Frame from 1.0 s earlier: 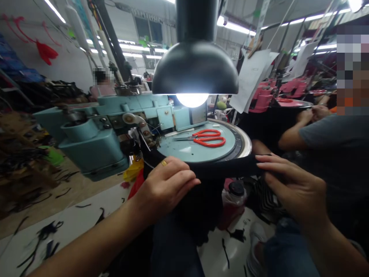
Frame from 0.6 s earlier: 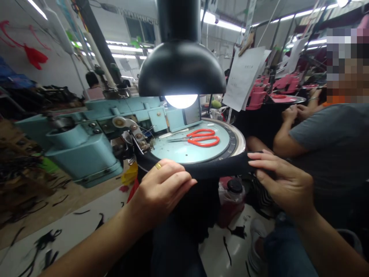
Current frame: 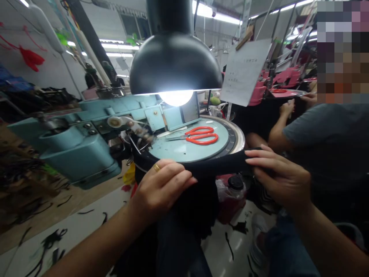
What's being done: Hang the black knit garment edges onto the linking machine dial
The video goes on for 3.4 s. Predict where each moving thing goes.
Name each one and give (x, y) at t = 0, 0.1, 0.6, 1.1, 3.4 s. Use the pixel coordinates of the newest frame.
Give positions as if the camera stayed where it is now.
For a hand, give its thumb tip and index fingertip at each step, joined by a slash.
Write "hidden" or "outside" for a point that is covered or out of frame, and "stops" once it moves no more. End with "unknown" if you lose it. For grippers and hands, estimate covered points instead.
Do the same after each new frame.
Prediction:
black knit garment: (210, 168) (210, 168) (208, 169) (208, 167) (208, 152)
black smartphone: (191, 110) (191, 110) (191, 110) (191, 110) (281, 143)
left hand: (191, 182)/(192, 179) (194, 183)/(193, 180) (190, 183)/(193, 180) (197, 149)/(178, 159) (267, 162)/(268, 148)
right hand: (253, 168)/(247, 164) (252, 167)/(246, 163) (249, 173)/(242, 168) (251, 161)/(246, 158) (273, 145)/(279, 122)

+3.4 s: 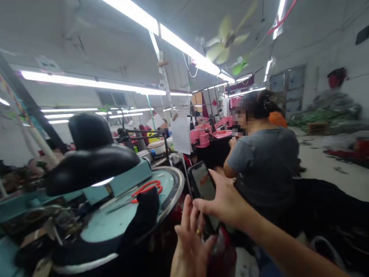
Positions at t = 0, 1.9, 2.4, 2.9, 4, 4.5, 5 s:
black smartphone: (204, 192) (221, 267) (221, 268) (220, 270) (216, 274) (219, 273) (220, 273)
left hand: (176, 223)/(192, 201) (197, 250)/(232, 248) (194, 248)/(231, 242) (192, 251)/(233, 247) (194, 253)/(223, 248) (196, 252)/(226, 248) (197, 254)/(223, 246)
right hand: (194, 198)/(199, 175) outside unknown

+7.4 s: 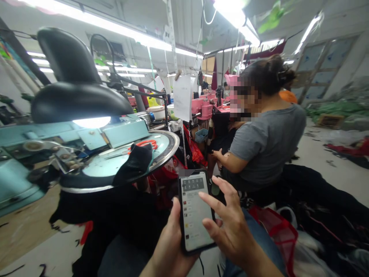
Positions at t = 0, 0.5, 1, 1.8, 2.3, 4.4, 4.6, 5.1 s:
black knit garment: (133, 165) (133, 165) (133, 165) (133, 165) (133, 165) (133, 165) (133, 165) (150, 171)
black smartphone: (197, 211) (200, 214) (200, 213) (201, 212) (199, 212) hidden (130, 132) (130, 132)
left hand: (182, 199)/(203, 198) (187, 201)/(208, 198) (183, 199)/(207, 200) (185, 199)/(207, 198) (183, 199)/(208, 199) (93, 215)/(103, 194) (104, 196)/(100, 182) (166, 154)/(171, 154)
right hand: (205, 221)/(201, 195) (194, 214)/(193, 187) (212, 215)/(207, 191) (204, 219)/(200, 195) (222, 224)/(209, 205) unknown

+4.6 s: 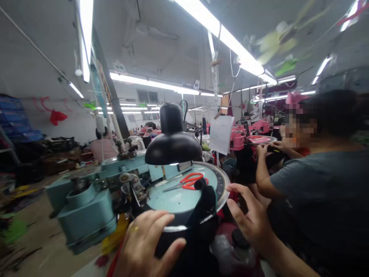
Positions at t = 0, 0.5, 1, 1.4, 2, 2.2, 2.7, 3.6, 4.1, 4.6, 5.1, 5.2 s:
black knit garment: (202, 212) (225, 207) (210, 205) (214, 206) (217, 203) (221, 212) (213, 201) (219, 202) (224, 203) (222, 198) (222, 200) (218, 198)
left hand: (187, 233)/(177, 214) (246, 190)/(246, 190) (202, 215)/(197, 215) (209, 209)/(202, 211) (207, 212)/(206, 214) (207, 215)/(204, 215) (205, 208)/(209, 206) (211, 209)/(210, 209) (215, 207)/(212, 207) (216, 209)/(215, 207) (214, 206)/(213, 207) (215, 206)/(217, 205)
right hand: (230, 196)/(229, 183) (228, 235)/(223, 226) (225, 211)/(219, 191) (234, 211)/(242, 186) (228, 210)/(236, 178) (235, 220)/(250, 188) (216, 219)/(210, 195) (226, 217)/(232, 188) (240, 211)/(252, 187) (237, 204)/(244, 177) (237, 209)/(247, 184) (231, 210)/(236, 184)

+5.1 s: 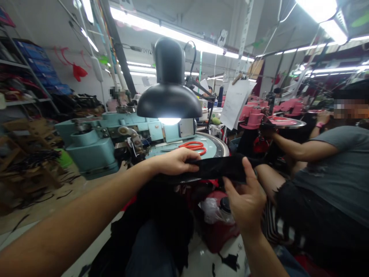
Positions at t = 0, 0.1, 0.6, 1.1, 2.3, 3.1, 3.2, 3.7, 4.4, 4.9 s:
black knit garment: (210, 168) (207, 165) (217, 172) (208, 164) (214, 160) (209, 163) (207, 164) (202, 169) (221, 159) (216, 160)
left hand: (200, 171)/(201, 172) (202, 171)/(204, 171) (208, 176)/(203, 175) (206, 165)/(207, 165) (214, 163)/(212, 163) (227, 159)/(224, 158) (231, 154)/(231, 153) (238, 141)/(240, 145) (220, 164)/(213, 164) (215, 166)/(210, 165)
right hand: (224, 178)/(242, 159) (218, 178)/(230, 156) (233, 187)/(254, 165) (220, 172)/(227, 155) (231, 167)/(235, 156) (230, 161)/(229, 156) (230, 163)/(232, 149) (228, 163)/(227, 161) (235, 160)/(236, 158) (232, 161)/(237, 157)

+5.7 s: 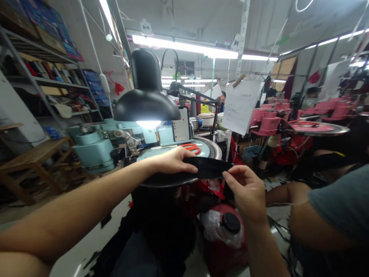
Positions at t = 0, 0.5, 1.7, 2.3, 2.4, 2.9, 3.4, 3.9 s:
black knit garment: (203, 168) (192, 173) (197, 169) (199, 168) (196, 170) (186, 170) (183, 169) (186, 169)
left hand: (199, 172)/(199, 171) (198, 169)/(202, 167) (203, 169)/(200, 168) (209, 166)/(205, 167) (208, 167)/(205, 167) (215, 165)/(211, 165) (215, 160)/(214, 161) (216, 159)/(212, 161)
right hand: (223, 173)/(228, 174) (214, 176)/(215, 174) (224, 171)/(230, 166) (224, 170)/(223, 171) (222, 171)/(222, 170) (214, 169)/(213, 162) (210, 171)/(208, 173) (209, 172)/(209, 176)

